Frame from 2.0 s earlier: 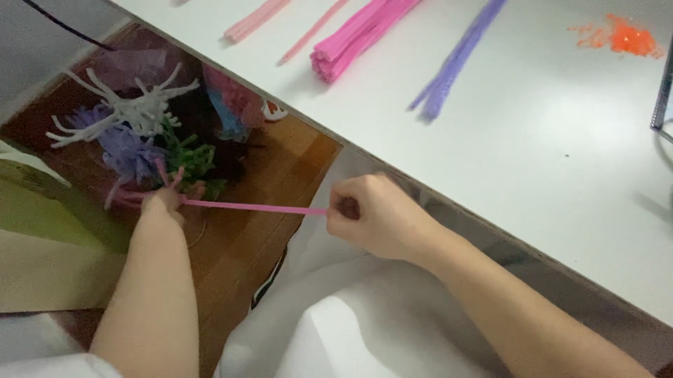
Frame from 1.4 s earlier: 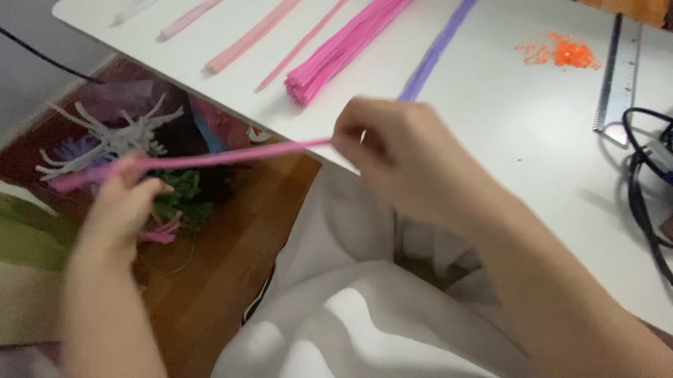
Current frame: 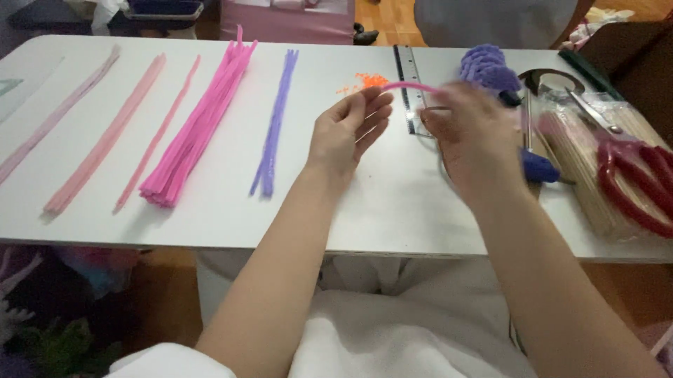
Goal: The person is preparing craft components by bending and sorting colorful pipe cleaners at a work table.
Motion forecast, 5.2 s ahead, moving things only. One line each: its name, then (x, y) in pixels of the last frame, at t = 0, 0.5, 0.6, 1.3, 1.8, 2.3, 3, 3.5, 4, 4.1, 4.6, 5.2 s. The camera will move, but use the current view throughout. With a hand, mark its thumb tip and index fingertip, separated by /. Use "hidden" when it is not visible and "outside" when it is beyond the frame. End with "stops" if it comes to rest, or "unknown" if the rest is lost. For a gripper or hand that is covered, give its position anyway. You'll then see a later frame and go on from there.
single hot pink pipe cleaner: (447, 94) (498, 74) (497, 79) (500, 104) (418, 42) (506, 101) (507, 82) (456, 50) (505, 110) (498, 109) (508, 123) (503, 98)
left hand: (360, 91)/(380, 90) (375, 105)/(373, 91) (370, 111)/(368, 99) (367, 119)/(374, 125) (355, 108)/(361, 122) (373, 112)/(374, 122) (381, 114)/(378, 122) (373, 116)/(375, 123) (360, 92)/(375, 117) (378, 105)/(376, 116) (369, 114)/(370, 119) (371, 113)/(369, 114)
right hand: (447, 89)/(453, 87) (385, 87)/(378, 83) (392, 92)/(383, 88) (396, 104)/(388, 79) (362, 109)/(362, 111) (376, 95)/(372, 111) (373, 92)/(372, 113) (368, 94)/(367, 115) (377, 94)/(373, 108) (380, 94)/(375, 106) (382, 90)/(377, 109) (381, 89)/(380, 104)

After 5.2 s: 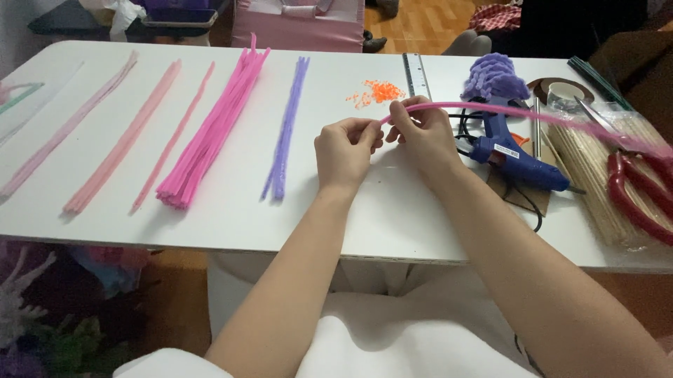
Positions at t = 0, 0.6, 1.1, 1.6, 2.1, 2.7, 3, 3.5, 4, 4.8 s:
single hot pink pipe cleaner: (510, 111) (504, 77) (499, 116) (498, 93) (459, 70) (423, 66) (411, 60) (353, 53) (399, 47) (437, 61)
left hand: (380, 124)/(379, 125) (383, 125)/(382, 123) (377, 120)/(376, 121) (378, 119)/(377, 120) (383, 123)/(388, 126) (396, 146)/(391, 141) (392, 143)/(391, 141) (380, 129)/(383, 133) (378, 125)/(383, 132) (378, 123)/(381, 128)

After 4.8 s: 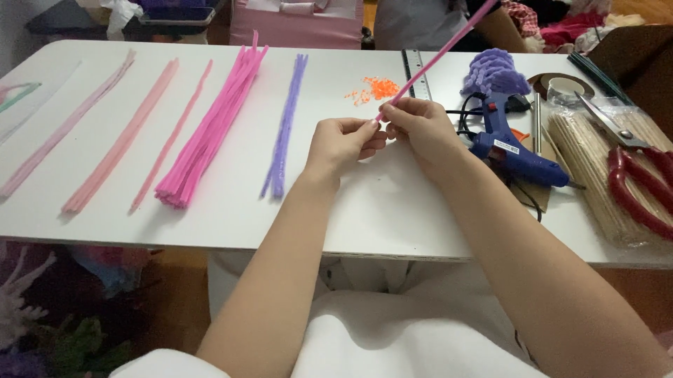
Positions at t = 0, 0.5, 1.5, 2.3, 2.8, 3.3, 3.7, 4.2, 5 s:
single hot pink pipe cleaner: (436, 58) (491, 110) (427, 57) (467, 61) (443, 61) (441, 52) (432, 53) (429, 52) (435, 57)
right hand: (381, 106)/(377, 109) (381, 108)/(379, 116) (379, 110)/(379, 124) (380, 106)/(379, 118) (374, 104)/(373, 117) (378, 101)/(379, 114) (379, 103)/(379, 116) (381, 100)/(380, 116) (383, 97)/(382, 110)

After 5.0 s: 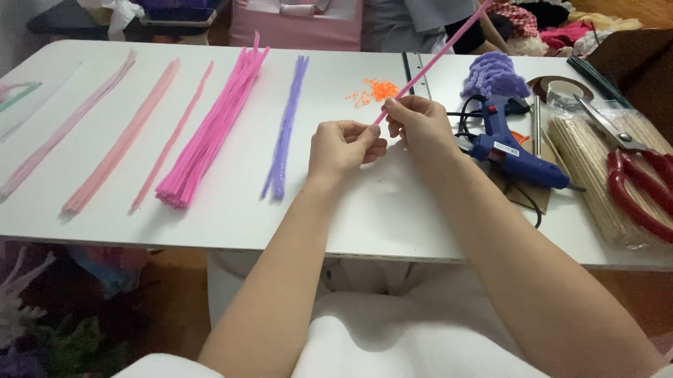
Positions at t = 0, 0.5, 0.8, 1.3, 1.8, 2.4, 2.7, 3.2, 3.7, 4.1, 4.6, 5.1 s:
single hot pink pipe cleaner: (434, 59) (431, 62) (429, 63) (441, 64) (432, 66) (431, 64) (419, 65) (404, 66) (398, 72) (398, 76) (390, 86) (396, 85)
left hand: (379, 127)/(379, 132) (378, 121)/(379, 130) (376, 120)/(378, 130) (376, 115)/(381, 124) (380, 113)/(384, 118) (383, 111)/(387, 122) (390, 119)/(389, 125) (389, 113)/(391, 129) (389, 125)/(390, 132) (392, 130)/(391, 138) (396, 123)/(389, 126) (397, 127)/(390, 132)
right hand: (382, 99)/(381, 111) (384, 100)/(381, 108) (390, 98)/(385, 105) (396, 92)/(390, 102) (386, 97)/(381, 114) (386, 99)/(384, 116) (378, 101)/(373, 117) (377, 104)/(377, 118) (379, 103)/(380, 115) (383, 95)/(382, 110) (378, 98)/(378, 112) (384, 95)/(386, 111)

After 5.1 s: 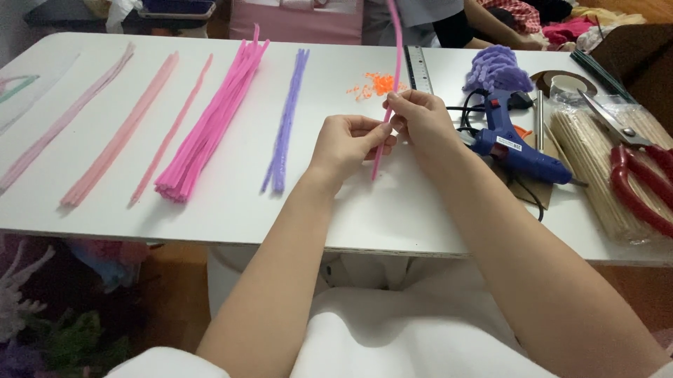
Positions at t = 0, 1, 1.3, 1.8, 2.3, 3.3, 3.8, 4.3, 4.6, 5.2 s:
single hot pink pipe cleaner: (396, 82) (395, 79) (383, 79) (383, 88) (382, 93) (381, 105) (379, 115) (374, 123) (375, 128) (372, 137)
left hand: (397, 124)/(390, 129) (394, 118)/(389, 126) (393, 113)/(389, 125) (390, 111)/(386, 121) (384, 108)/(379, 113) (391, 108)/(389, 119) stops
right hand: (385, 92)/(386, 107) (381, 95)/(380, 108) (375, 102)/(375, 113) (372, 95)/(372, 106) (370, 93)/(366, 106) (375, 92)/(373, 105) (378, 92)/(377, 102) (375, 94)/(375, 106) (379, 97)/(378, 107) (380, 93)/(380, 103)

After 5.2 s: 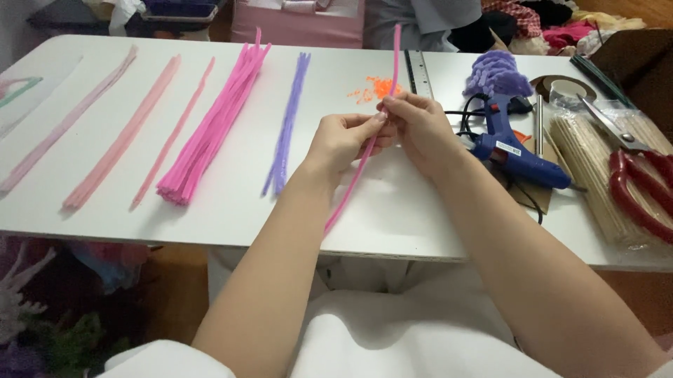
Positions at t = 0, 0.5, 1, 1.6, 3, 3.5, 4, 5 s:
single hot pink pipe cleaner: (372, 141) (367, 146) (362, 156) (360, 165) (362, 179) (359, 187) (374, 202) (385, 208)
left hand: (388, 113)/(387, 121) (386, 105)/(385, 120) (383, 111)/(384, 119) (379, 98)/(386, 117) (376, 100)/(381, 113) (379, 106)/(385, 117) (383, 102)/(383, 113) (383, 101)/(383, 113)
right hand: (380, 97)/(380, 107) (378, 99)/(377, 109) (382, 94)/(381, 101) (370, 97)/(372, 105) (365, 96)/(365, 103) (372, 88)/(370, 98) (371, 89)/(368, 100) (372, 94)/(368, 101)

